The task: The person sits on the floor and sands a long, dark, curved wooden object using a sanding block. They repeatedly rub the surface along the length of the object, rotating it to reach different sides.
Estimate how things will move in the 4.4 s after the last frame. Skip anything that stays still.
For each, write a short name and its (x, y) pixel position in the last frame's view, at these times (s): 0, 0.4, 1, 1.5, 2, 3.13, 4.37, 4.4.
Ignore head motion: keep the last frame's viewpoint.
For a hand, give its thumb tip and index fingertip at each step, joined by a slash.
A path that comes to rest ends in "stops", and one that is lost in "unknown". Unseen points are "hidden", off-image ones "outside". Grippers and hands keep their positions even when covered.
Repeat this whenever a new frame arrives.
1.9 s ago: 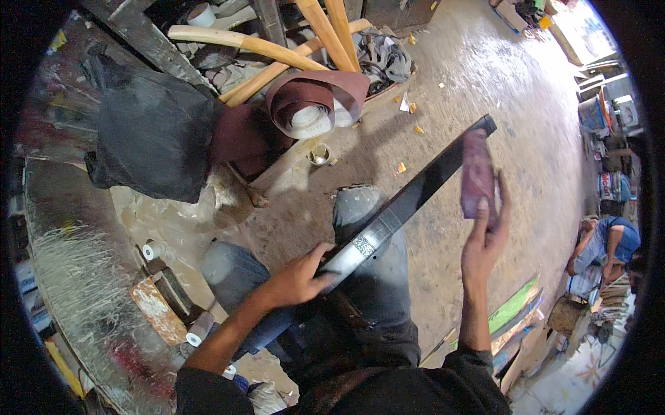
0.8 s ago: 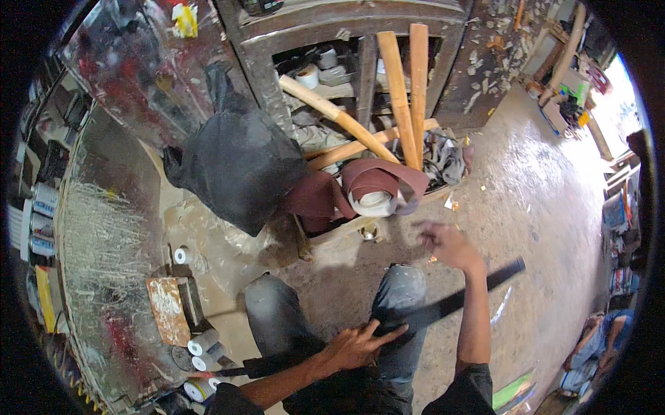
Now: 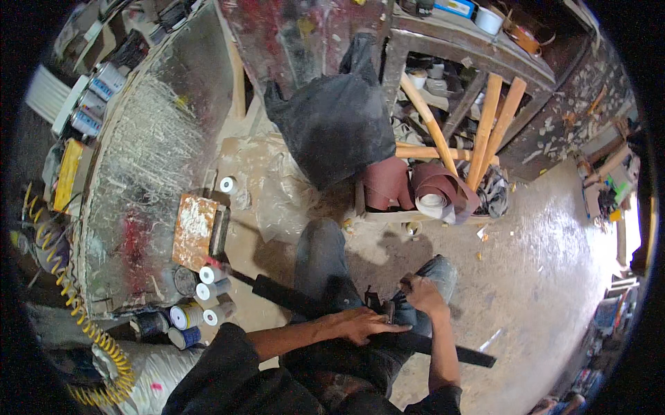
long black wooden piece: (359, 324) (353, 285) (373, 242) (294, 52) (238, 29) (245, 66) stops
loose maroon sandpaper roll: (387, 184) (387, 184) (387, 184) (387, 184) (387, 184) (387, 184) (410, 289) (415, 297)
left hand: (365, 336)/(406, 329) (365, 318)/(389, 299) (387, 288)/(424, 219) (282, 162)/(260, 117) outside (355, 199)/(355, 201) (386, 341)/(390, 341) (380, 332)/(383, 333)
right hand: (405, 287)/(409, 280) (412, 305)/(414, 300) (496, 300)/(527, 249) (224, 12)/outside (208, 38)/(244, 3) (399, 247)/(397, 242) (448, 299)/(434, 296) (454, 305)/(441, 302)

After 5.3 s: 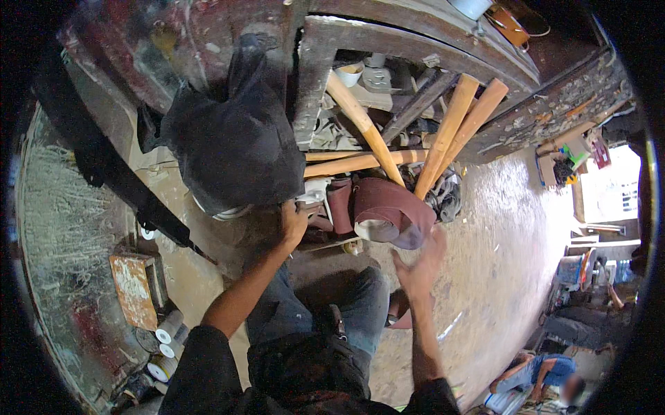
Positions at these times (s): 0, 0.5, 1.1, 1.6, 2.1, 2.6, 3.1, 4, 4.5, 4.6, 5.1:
large maroon sandpaper roll: (387, 213) (381, 207) (483, 283) (421, 278) (428, 275) stops
small maroon sandpaper roll: (339, 205) (339, 205) (339, 205) (340, 191) (350, 195) (350, 313) (372, 282) (347, 204) stops
bundle of white-backed sandpaper strips: (315, 193) (315, 193) (315, 193) (315, 193) (315, 193) (316, 196) (272, 261) (313, 312) (367, 321) (372, 314) (417, 234)
square maroon sandpaper piece: hidden hidden hidden hidden hidden hidden hidden hidden (315, 227) (325, 253) (300, 269)
left hand: (303, 202)/(301, 196) (298, 222)/(304, 207) (312, 253)/(315, 233) (329, 200)/(339, 183) (332, 202)/(349, 178) (320, 224)/(323, 205) (252, 277)/(248, 269) (317, 233)/(316, 219) (329, 242)/(331, 232) (336, 266)/(341, 251) (278, 267)/(278, 247)
right hand: (404, 257)/(431, 234) (389, 209)/(391, 188) (481, 295)/(481, 287) (414, 280)/(411, 277) (400, 276)/(392, 271) (373, 305)/(349, 299) (397, 270)/(385, 268) (312, 393)/(307, 380) (371, 362)/(383, 354) (376, 360)/(396, 352) (435, 240)/(448, 226)

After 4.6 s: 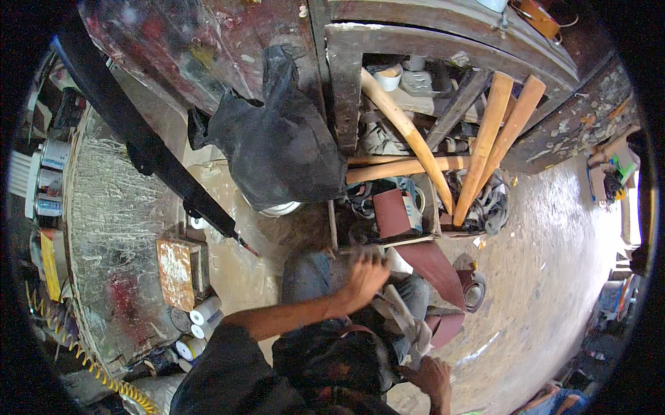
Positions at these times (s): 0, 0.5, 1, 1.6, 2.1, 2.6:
bundle of white-backed sandpaper strips: (405, 324) (453, 245) (380, 201) (386, 208) stops
square maroon sandpaper piece: (366, 257) (336, 270) (310, 249) (366, 293) (295, 323) (362, 300)
left hand: (375, 272)/(382, 257) (315, 266)/(318, 246) (309, 254)/(319, 248) (344, 288)/(352, 285) (276, 315)/(284, 308) (325, 310)/(328, 280)
right hand: (398, 370)/(421, 366) (467, 251)/(485, 239) (383, 211)/(401, 203) (370, 223)/(368, 236) (437, 188)/(430, 205) (348, 312)/(352, 291)

